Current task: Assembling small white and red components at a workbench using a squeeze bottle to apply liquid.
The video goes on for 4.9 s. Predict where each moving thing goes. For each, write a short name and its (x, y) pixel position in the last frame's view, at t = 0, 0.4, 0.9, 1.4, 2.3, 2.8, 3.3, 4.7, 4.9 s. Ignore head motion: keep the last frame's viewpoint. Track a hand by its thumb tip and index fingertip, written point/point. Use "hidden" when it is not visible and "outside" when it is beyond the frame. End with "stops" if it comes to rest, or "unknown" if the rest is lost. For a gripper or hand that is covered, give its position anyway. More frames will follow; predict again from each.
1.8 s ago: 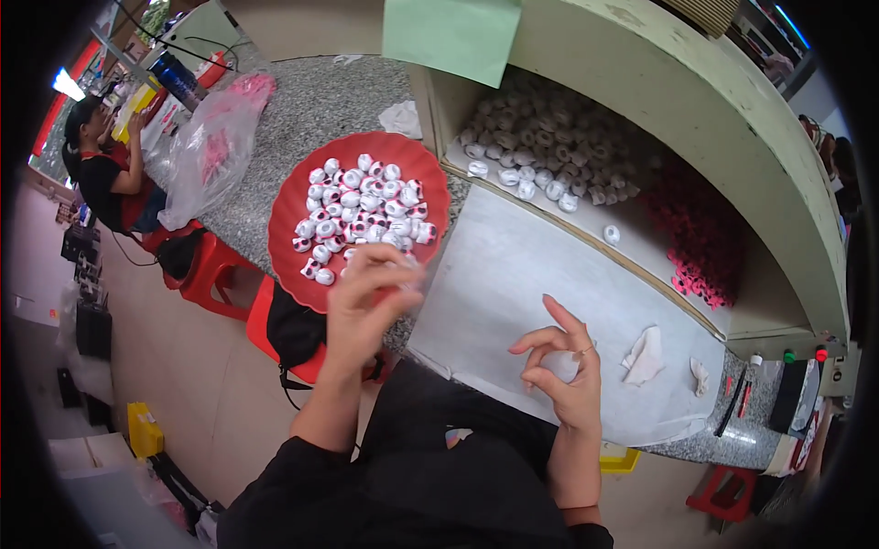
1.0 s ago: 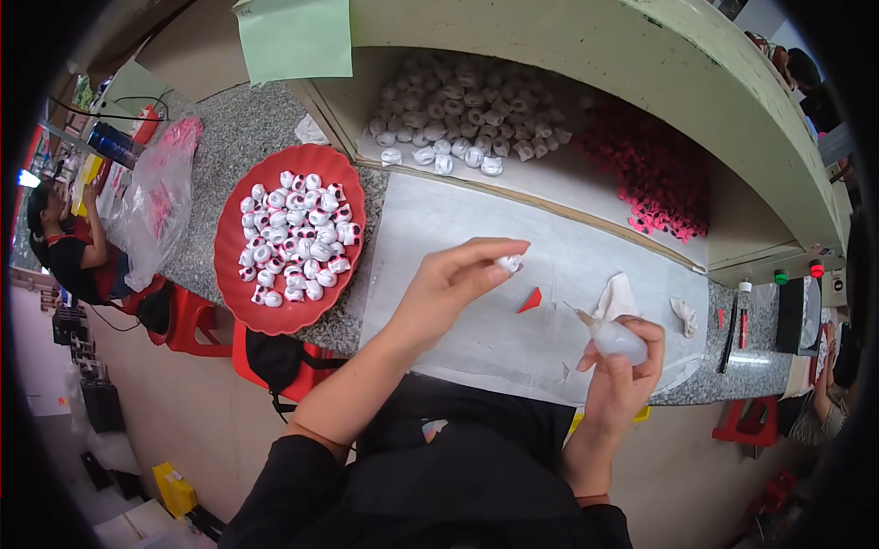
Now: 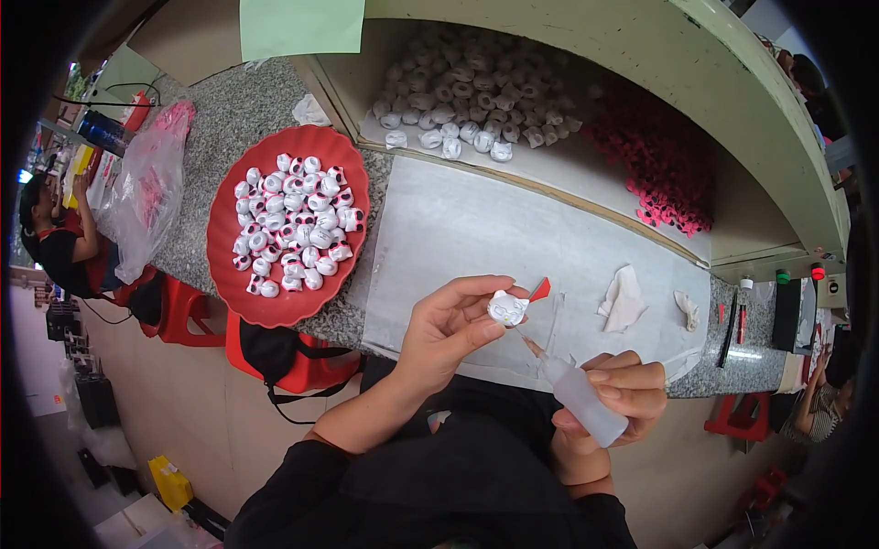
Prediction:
translucent squeeze bottle with needle tip: (582, 398) (583, 397) (576, 396) (582, 391) (635, 186) (621, 232) (618, 323) (562, 358) (563, 353)
small white plastic toy head: (507, 309) (507, 313) (506, 317) (507, 311) (458, 269) (449, 273) (490, 293) (501, 348) (505, 341)
small pink plastic eye piece: hidden hidden hidden hidden hidden hidden (557, 308) (503, 356) (509, 348)
left hand: (500, 331)/(506, 282) (500, 334)/(506, 285) (501, 336)/(510, 290) (501, 332)/(510, 290) (449, 292)/(440, 241) (449, 295)/(443, 245) (488, 315)/(490, 271) (494, 361)/(497, 344) (499, 355)/(505, 338)
right hand: (535, 421)/(601, 394) (545, 418)/(606, 395) (537, 416)/(597, 395) (543, 407)/(603, 384) (637, 195)/(636, 179) (629, 233)/(623, 209) (568, 309)/(575, 304) (501, 362)/(514, 334) (505, 357)/(519, 333)

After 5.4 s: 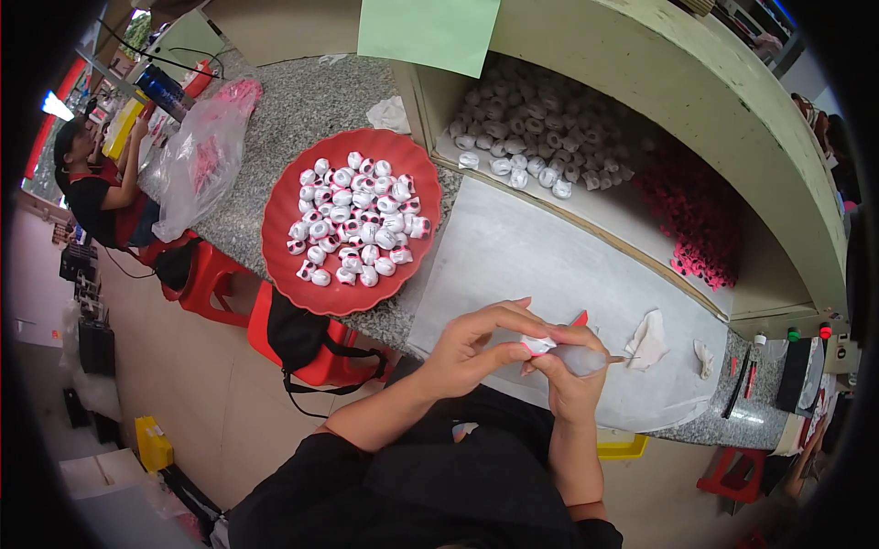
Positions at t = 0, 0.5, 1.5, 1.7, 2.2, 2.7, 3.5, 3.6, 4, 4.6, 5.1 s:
translucent squeeze bottle with needle tip: (581, 360) (629, 365) (634, 402) (603, 416) (599, 420) (597, 417) (596, 419) (595, 416) (593, 415) (674, 346) (632, 373)
small white plastic toy head: hidden hidden (543, 324) (538, 332) (541, 339) (545, 339) (540, 341) (539, 342) (537, 339) (558, 343) (567, 357)
white tissue sheet: (646, 340) (646, 340) (646, 340) (646, 340) (646, 340) (646, 340) (646, 340) (646, 340) (646, 340) (643, 339) (606, 326)
left hand: (522, 355)/(532, 338) (572, 190)/(588, 183) (536, 341)/(544, 295) (533, 355)/(537, 313) (534, 361)/(538, 320) (540, 361)/(541, 319) (536, 366)/(539, 327) (535, 367)/(541, 328) (534, 360)/(538, 329) (552, 361)/(555, 328) (562, 373)/(567, 342)
right hand: (539, 358)/(555, 330) (598, 363)/(614, 323) (625, 416)/(658, 395) (575, 439)/(625, 415) (564, 433)/(620, 418) (567, 426)/(619, 418) (565, 434)/(621, 419) (560, 432)/(616, 416) (557, 429)/(609, 413) (660, 346)/(674, 341) (613, 351)/(631, 350)

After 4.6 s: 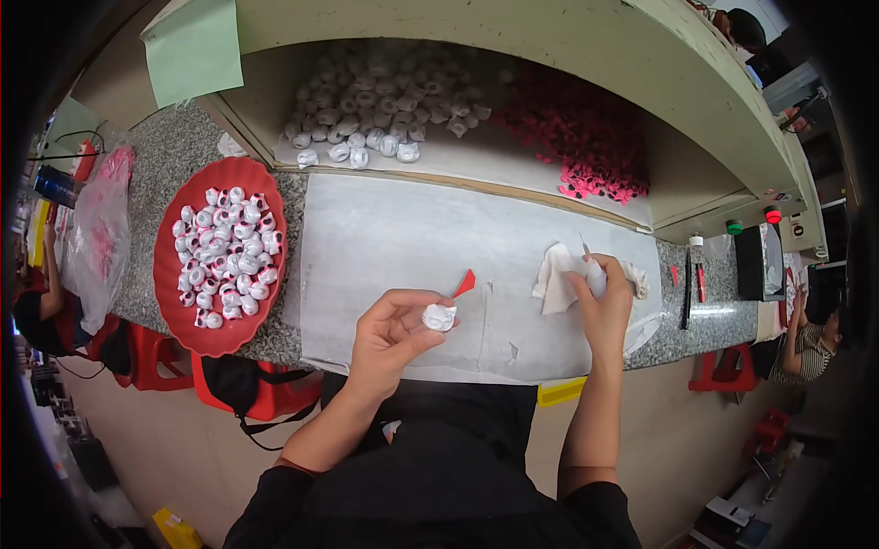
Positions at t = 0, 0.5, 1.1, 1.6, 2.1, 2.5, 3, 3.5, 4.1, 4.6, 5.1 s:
translucent squeeze bottle with needle tip: (595, 277) (541, 324) (554, 327) (584, 191) (558, 208) (565, 262) (506, 327) (502, 326) (490, 331) (481, 319) (480, 326)
small white plastic toy head: (439, 317) (457, 328) (438, 310) (423, 299) (410, 287) (412, 294) (425, 309) (437, 317) (444, 337) (443, 322) (436, 321)
white tissue sheet: (556, 279) (497, 281) (489, 304) (503, 272) stops
small pink plastic eye piece: hidden hidden hidden hidden hidden (532, 244) (442, 333) (440, 325) (446, 347) (445, 333) (437, 332)
left hand: (440, 338)/(432, 302) (458, 346)/(451, 312) (441, 330)/(435, 299) (423, 319)/(411, 283) (414, 312)/(401, 276) (414, 317)/(402, 279) (426, 329)/(417, 299) (431, 339)/(427, 308) (437, 353)/(428, 331) (435, 339)/(432, 314) (425, 340)/(424, 310)
right hand: (577, 282)/(593, 271) (512, 305)/(531, 300) (520, 314)/(531, 306) (575, 194)/(581, 179) (564, 213)/(563, 195) (535, 253)/(540, 245) (453, 338)/(466, 328) (451, 330)/(463, 322) (444, 357)/(451, 325) (448, 343)/(449, 313) (441, 339)/(439, 307)

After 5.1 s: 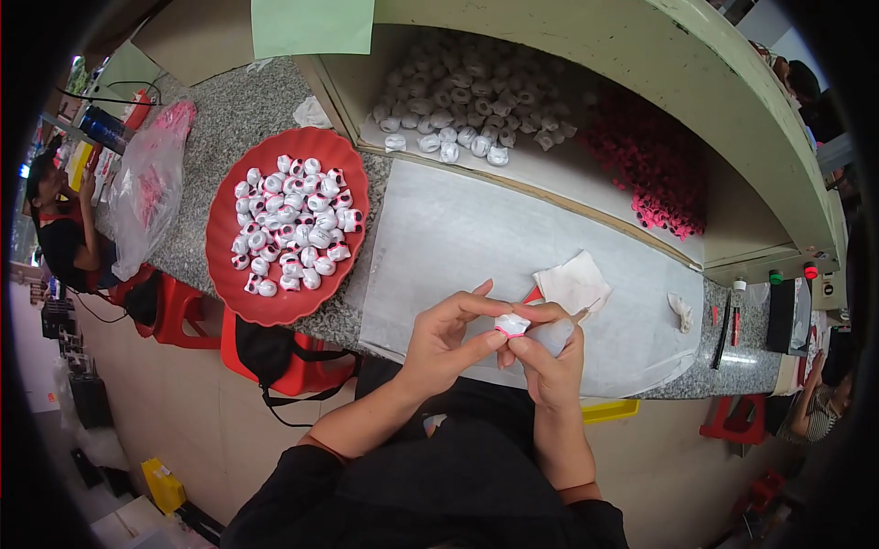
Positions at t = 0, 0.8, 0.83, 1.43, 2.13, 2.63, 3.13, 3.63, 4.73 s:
translucent squeeze bottle with needle tip: (552, 335) (558, 340) (556, 340) (531, 355) (569, 333) (590, 351) (581, 360) (641, 345) (567, 398)
small white plastic toy head: (512, 324) (521, 333) (518, 334) (490, 356) hidden hidden hidden hidden hidden
small pink plastic eye piece: (511, 335) (523, 345) (520, 344) (491, 367) hidden hidden hidden hidden hidden
small white plastic toy head: hidden hidden hidden hidden hidden hidden hidden (511, 291) (498, 316)
left hand: (498, 341)/(503, 312) (502, 347)/(504, 325) (505, 350)/(507, 329) (479, 376)/(478, 356) (269, 288)/(262, 266) (545, 158)/(552, 135) (549, 137)/(559, 117) (494, 304)/(507, 273) (494, 341)/(493, 297)
right hand: (513, 342)/(517, 311) (514, 350)/(522, 322) (516, 353)/(523, 326) (494, 370)/(507, 345) (533, 338)/(536, 314) (582, 362)/(592, 326) (581, 364)/(584, 336) (640, 356)/(651, 333) (527, 418)/(586, 392)

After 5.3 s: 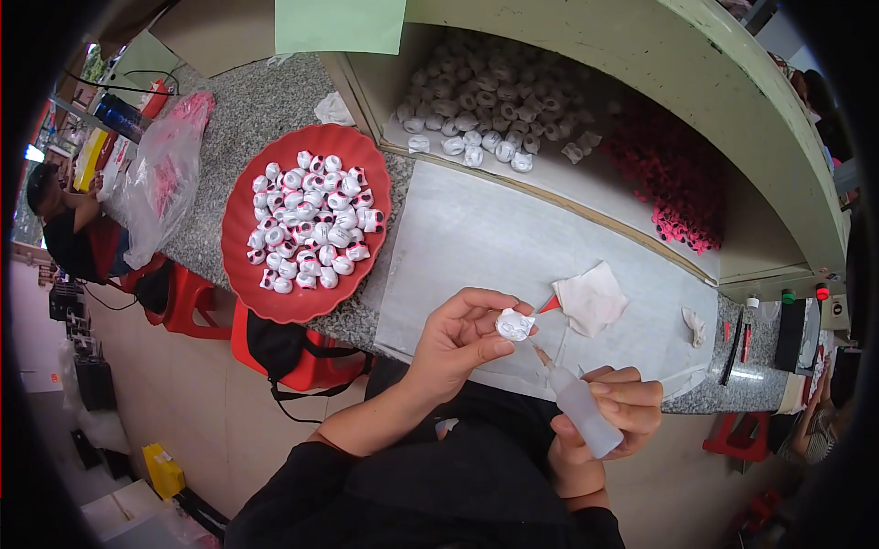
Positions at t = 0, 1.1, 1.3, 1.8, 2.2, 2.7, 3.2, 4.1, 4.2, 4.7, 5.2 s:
translucent squeeze bottle with needle tip: (582, 410) (570, 409) (581, 404) (643, 194) (648, 208) (599, 332) (589, 347) (586, 365) (586, 363) (588, 359) (586, 354)
small white plastic toy head: (515, 325) (511, 329) (515, 326) (454, 287) (482, 284) (503, 306) (525, 330) (534, 357) (536, 355) (543, 345) (542, 342)
small pink plastic eye piece: hidden hidden hidden hidden hidden (540, 322) (523, 343) (534, 366) (534, 365) (539, 355) (539, 351)
left hand: (510, 351)/(509, 305) (511, 350)/(513, 316) (510, 349)/(512, 313) (460, 310)/(451, 269) (488, 310)/(487, 266) (501, 332)/(503, 293) (511, 346)/(520, 323) (522, 369)/(529, 352) (525, 368)/(533, 353) (529, 363)/(543, 337) (527, 357)/(538, 332)
right hand: (541, 427)/(600, 405) (535, 422)/(592, 403) (543, 416)/(601, 398) (631, 205)/(645, 197) (642, 215)/(646, 207) (554, 328)/(564, 323) (541, 345)/(548, 340) (531, 371)/(542, 349) (533, 371)/(546, 349) (544, 361)/(551, 334) (544, 359)/(550, 332)

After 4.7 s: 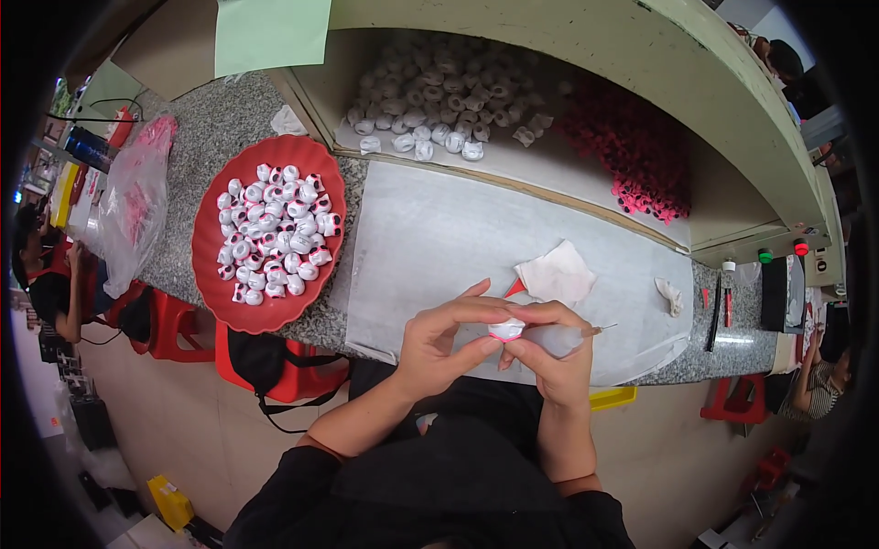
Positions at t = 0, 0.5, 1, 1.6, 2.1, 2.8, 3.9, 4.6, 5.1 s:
translucent squeeze bottle with needle tip: (555, 338) (553, 332) (553, 359) (524, 316) (576, 319) (601, 329) (584, 415) stops
small white plastic toy head: (507, 328) (505, 325) (500, 359) hidden hidden hidden hidden hidden hidden
small pink plastic eye piece: (504, 338) (504, 334) (500, 369) hidden hidden hidden hidden hidden hidden
small white plastic toy head: hidden hidden hidden hidden hidden (539, 158) (510, 324) (511, 326) (515, 333)
left hand: (495, 347)/(505, 319) (493, 342)/(500, 315) (491, 372)/(494, 351) (272, 282)/(266, 262) (505, 143)/(516, 136) (542, 172)/(548, 142) (502, 347)/(506, 302) (504, 348)/(506, 305) (511, 358)/(516, 320)
right hand: (510, 343)/(514, 315) (511, 342)/(513, 314) (500, 370)/(506, 341) (487, 325)/(495, 271) (562, 336)/(578, 304) (597, 344)/(603, 305) (542, 439)/(601, 407) (540, 433)/(604, 410) (534, 437)/(597, 412)

